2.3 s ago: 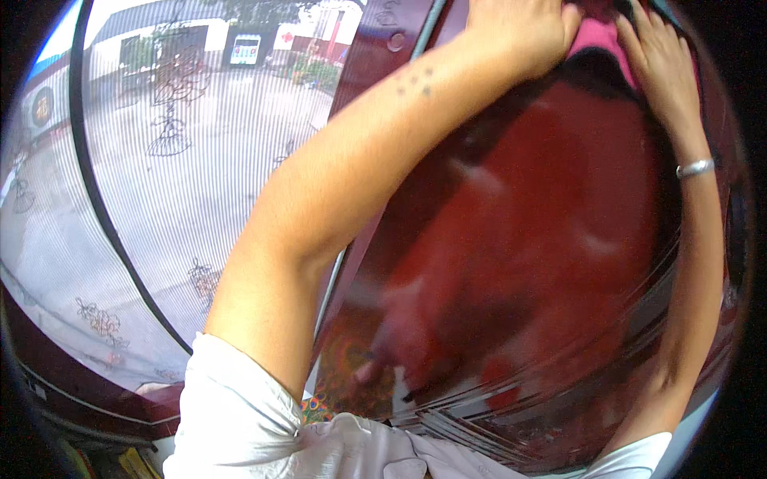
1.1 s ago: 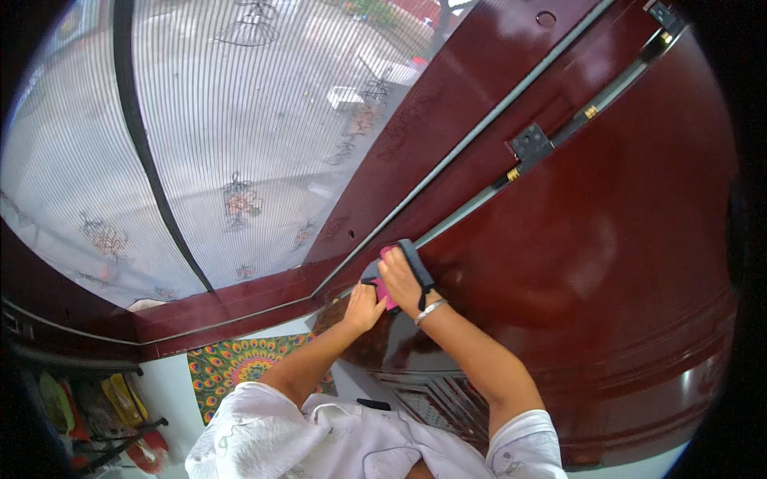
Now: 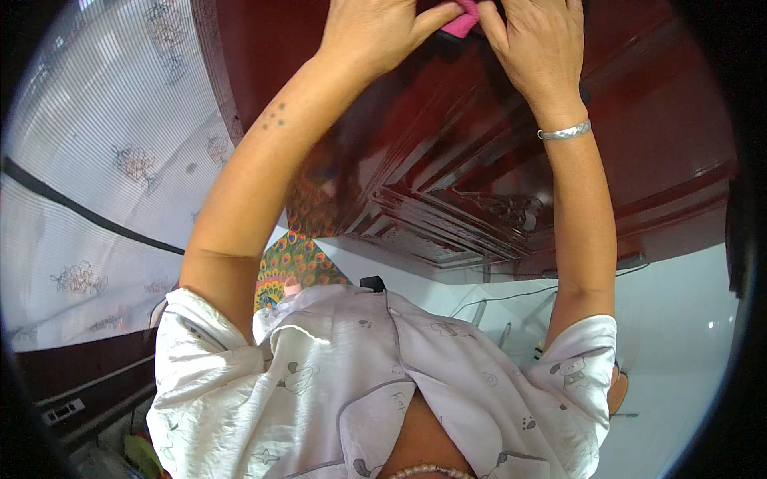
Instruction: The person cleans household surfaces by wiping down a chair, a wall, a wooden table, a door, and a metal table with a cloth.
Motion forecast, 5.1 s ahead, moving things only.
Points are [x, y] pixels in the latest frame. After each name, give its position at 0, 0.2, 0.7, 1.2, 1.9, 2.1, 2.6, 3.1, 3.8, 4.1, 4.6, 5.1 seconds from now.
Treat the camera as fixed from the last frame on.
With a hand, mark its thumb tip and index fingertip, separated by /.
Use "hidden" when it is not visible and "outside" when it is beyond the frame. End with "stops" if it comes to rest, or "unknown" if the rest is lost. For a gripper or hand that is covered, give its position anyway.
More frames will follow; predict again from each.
pink and gray cleaning cloth: [477, 19] [464, 50] [380, 179] [345, 178] [477, 213] [467, 215] [466, 225] [501, 294] [495, 395] [490, 378] [463, 357] [451, 350]
round metal folding table: [494, 329] [494, 329] [494, 329] [494, 329] [494, 329] [494, 329] [494, 329] [494, 329] [494, 329] [494, 329] [524, 381] [517, 387]
left hand: [453, 5]/outside [444, 92]/[427, 30] [381, 203]/[358, 178] [351, 187]/[333, 172] [476, 228]/[473, 207] [461, 231]/[459, 212] [468, 243]/[474, 223] [505, 292]/[506, 297] [544, 376]/[544, 376] [565, 402]/[571, 397] [556, 401]/[560, 399] [562, 402]/[567, 404]
right hand: outside [459, 78]/[452, 49] [398, 202]/[383, 191] [355, 193]/[351, 189] [472, 225]/[488, 214] [453, 220]/[476, 217] [455, 222]/[460, 221] [513, 305]/[514, 296] [498, 410]/[502, 401] [488, 395]/[494, 387] [455, 372]/[463, 367] [448, 365]/[456, 357]

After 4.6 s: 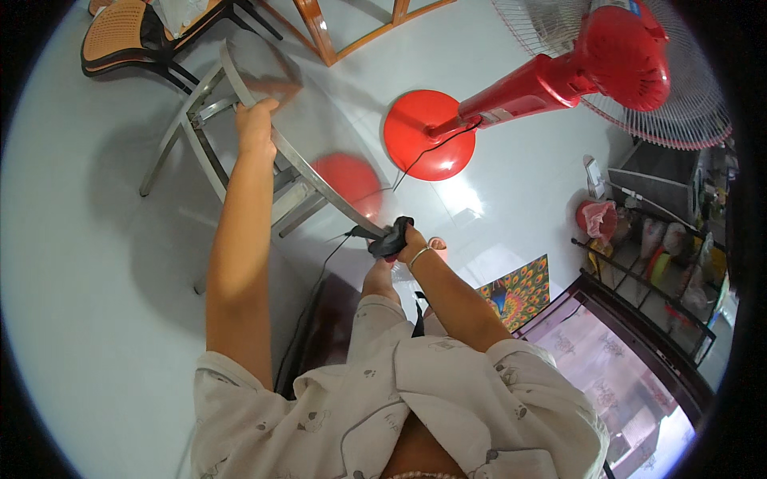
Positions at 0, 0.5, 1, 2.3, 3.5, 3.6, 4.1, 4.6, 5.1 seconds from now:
pink and gray cleaning cloth: [388, 238] [398, 254] [424, 267] [476, 317] [470, 324] [471, 321] [509, 307] [540, 281] hidden
round metal folding table: [306, 144] [320, 135] [317, 147] [428, 232] [466, 247] [464, 245] [549, 205] [553, 174] [549, 155]
left hand: [279, 102]/[260, 89] [288, 133]/[266, 97] [313, 221]/[257, 149] [508, 383]/[500, 338] [563, 416]/[585, 382] [563, 413]/[584, 380] [623, 348]/[636, 302] [642, 302]/[642, 257] [644, 300]/[639, 261]
right hand: [404, 220]/[392, 221] [409, 234]/[391, 234] [429, 247]/[413, 249] [472, 303]/[467, 309] [472, 316]/[460, 317] [474, 314]/[462, 316] [528, 301]/[516, 304] [567, 272]/[555, 276] [584, 245]/[573, 250]

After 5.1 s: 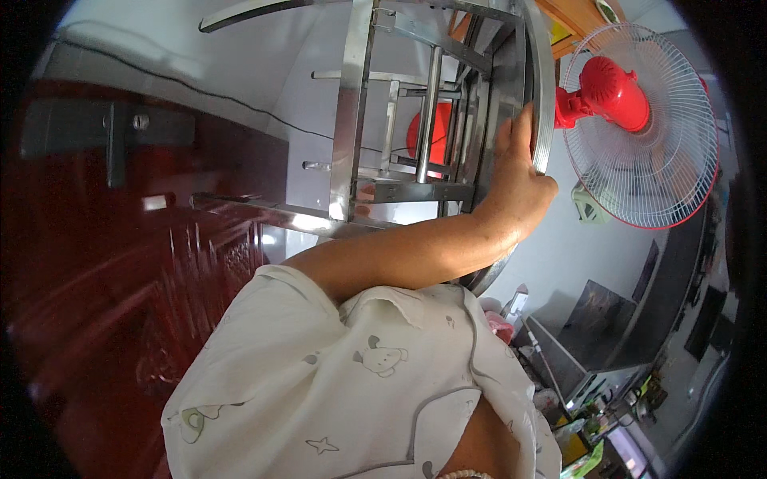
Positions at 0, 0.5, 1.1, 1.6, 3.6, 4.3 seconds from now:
pink and gray cleaning cloth: hidden hidden hidden hidden [439, 359] [568, 343]
round metal folding table: [509, 132] [499, 116] [506, 141] [489, 155] [600, 256] [646, 246]
left hand: [539, 188]/[539, 110] [541, 192]/[529, 112] [543, 229]/[539, 141] [532, 222]/[530, 136] [663, 230]/[674, 204] [664, 168]/[665, 161]
right hand: [477, 281]/[465, 277] [479, 270]/[467, 269] [466, 280]/[454, 279] [442, 292]/[432, 289] [457, 362]/[466, 345] [583, 344]/[587, 328]

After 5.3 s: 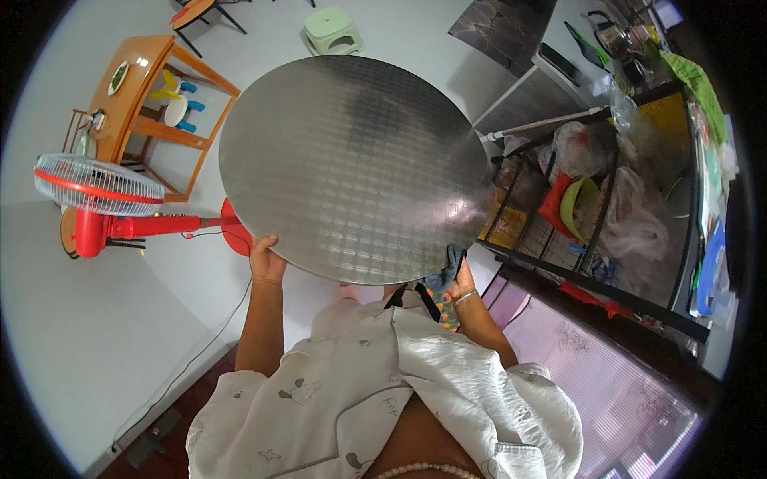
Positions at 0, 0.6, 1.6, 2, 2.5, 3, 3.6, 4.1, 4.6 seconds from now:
pink and gray cleaning cloth: [447, 271] [396, 304] [384, 323] [350, 348] [343, 374] [364, 382] [412, 392] [424, 390] [359, 331]
round metal folding table: [356, 171] [342, 195] [340, 226] [326, 248] [330, 280] [355, 307] [392, 322] [391, 336] [392, 323]
left hand: [274, 240]/[263, 214] [279, 273]/[281, 270] [286, 321]/[298, 323] [274, 329]/[286, 335] [276, 350]/[283, 353] [277, 347]/[281, 343] [289, 366]/[291, 359] [299, 348]/[302, 343] [312, 294]/[318, 290]
right hand: [458, 246]/[440, 242] [402, 291]/[391, 292] [389, 314]/[395, 309] [355, 342]/[363, 335] [351, 373]/[359, 367] [377, 382]/[382, 376] [426, 389]/[429, 387] [405, 389]/[426, 382] [328, 377]/[341, 366]

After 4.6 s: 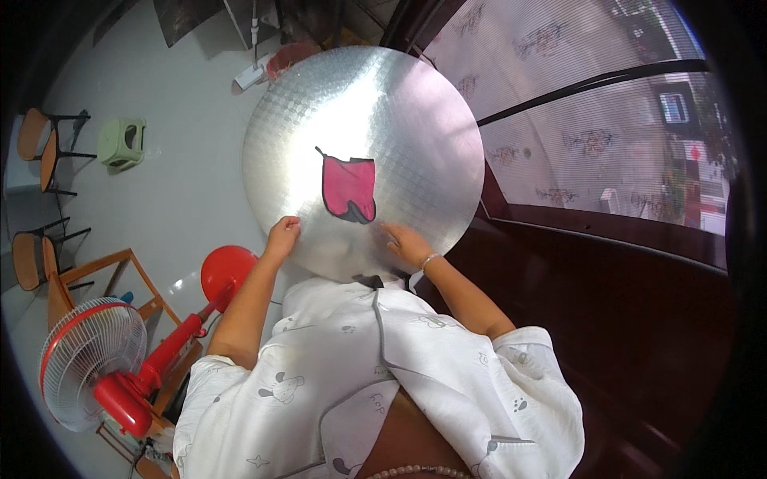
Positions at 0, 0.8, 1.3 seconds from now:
left hand: [297, 225]/[297, 220] [315, 219]/[317, 207] [301, 136]/[313, 122]
right hand: [390, 247]/[383, 226] [355, 234]/[353, 212] [324, 193]/[338, 176]

